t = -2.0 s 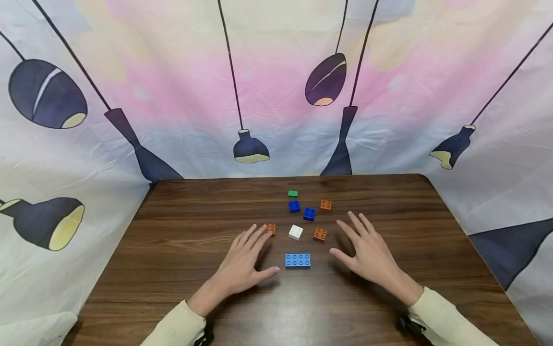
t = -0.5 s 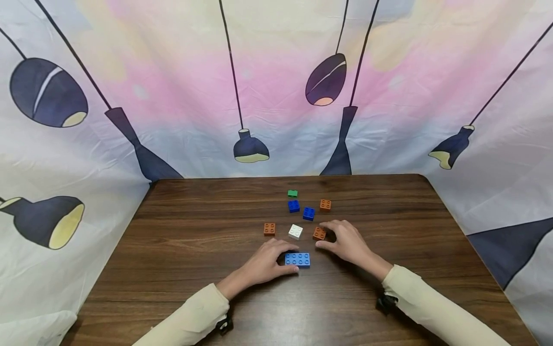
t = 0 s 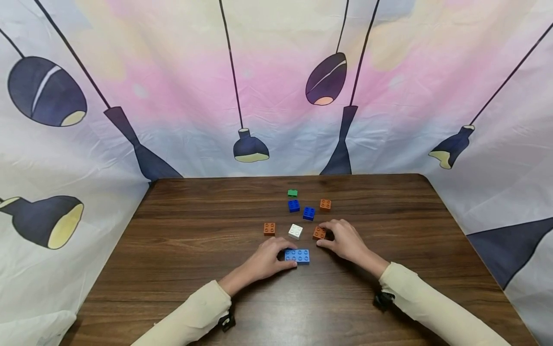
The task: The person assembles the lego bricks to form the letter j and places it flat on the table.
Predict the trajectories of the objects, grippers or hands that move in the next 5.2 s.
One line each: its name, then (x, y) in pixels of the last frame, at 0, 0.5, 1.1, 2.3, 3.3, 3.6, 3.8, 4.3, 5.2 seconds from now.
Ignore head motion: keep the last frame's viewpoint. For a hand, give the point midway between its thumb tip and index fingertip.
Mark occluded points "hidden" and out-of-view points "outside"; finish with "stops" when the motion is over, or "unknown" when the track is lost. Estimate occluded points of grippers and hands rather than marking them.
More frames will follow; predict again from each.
orange 2x2 lego brick: (320, 233) (321, 233) (318, 238) (309, 251) stops
left hand: (291, 258) (290, 255) (290, 255) (290, 255) (291, 254) (290, 254) (291, 255) (290, 255) (265, 224)
right hand: (311, 235) (312, 234) (309, 239) (299, 251) (299, 253) (299, 253) (297, 252) (295, 254) (296, 256)

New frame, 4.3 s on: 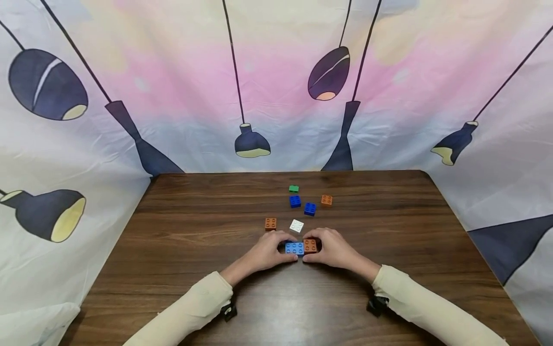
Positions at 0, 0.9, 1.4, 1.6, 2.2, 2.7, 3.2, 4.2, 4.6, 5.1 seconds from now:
orange 2x2 lego brick: (270, 224) (270, 224) (270, 223) (270, 223) (270, 223) (273, 229) (279, 242) (285, 246) stops
left hand: (291, 251) (266, 220) (268, 224) (268, 225) (266, 225) (270, 231) (277, 244) (282, 249) stops

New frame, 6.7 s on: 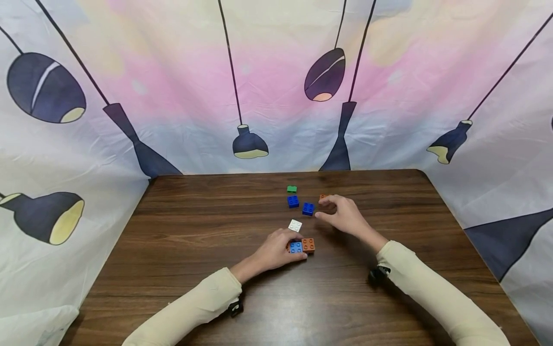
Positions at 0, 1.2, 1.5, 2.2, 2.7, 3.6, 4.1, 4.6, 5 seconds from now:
orange 2x2 lego brick: (324, 199) (324, 200) (324, 199) (324, 198) (319, 205) (313, 222) (311, 231) (309, 238) (309, 240)
right hand: (311, 209) (317, 200) (318, 200) (316, 199) (311, 205) (304, 223) (302, 232) (300, 240) (300, 242)

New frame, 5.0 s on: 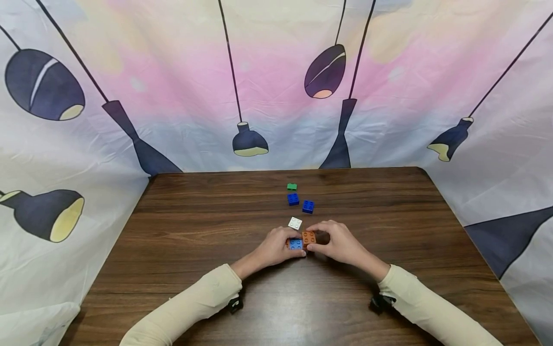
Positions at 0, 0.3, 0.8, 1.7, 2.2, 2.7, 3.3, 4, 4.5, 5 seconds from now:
right hand: (300, 240) (300, 241) (299, 241) (300, 242) (300, 243) (303, 233) (305, 210) (302, 203) stops

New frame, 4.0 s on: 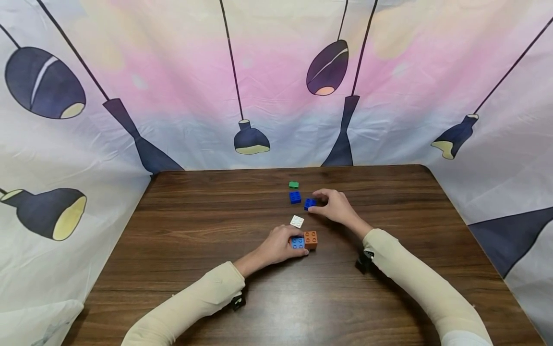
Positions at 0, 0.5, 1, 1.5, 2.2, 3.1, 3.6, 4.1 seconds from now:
dark blue 2x2 lego brick: (310, 204) (310, 203) (311, 203) (315, 200) (314, 206) (313, 227) (312, 233) (312, 232)
right hand: (304, 202) (302, 203) (303, 204) (306, 201) (305, 207) (303, 228) (301, 234) (302, 235)

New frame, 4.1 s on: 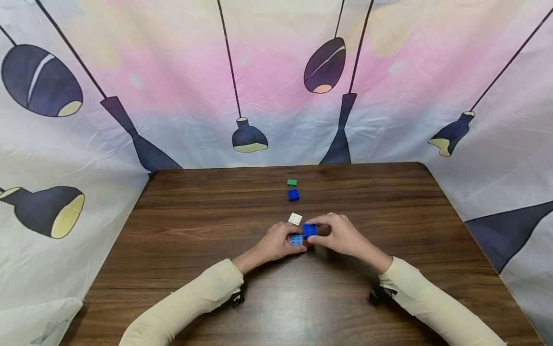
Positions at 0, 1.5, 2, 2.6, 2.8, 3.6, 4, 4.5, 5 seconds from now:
right hand: (300, 232) (300, 234) (299, 234) (300, 228) (302, 221) (294, 210) (288, 216) stops

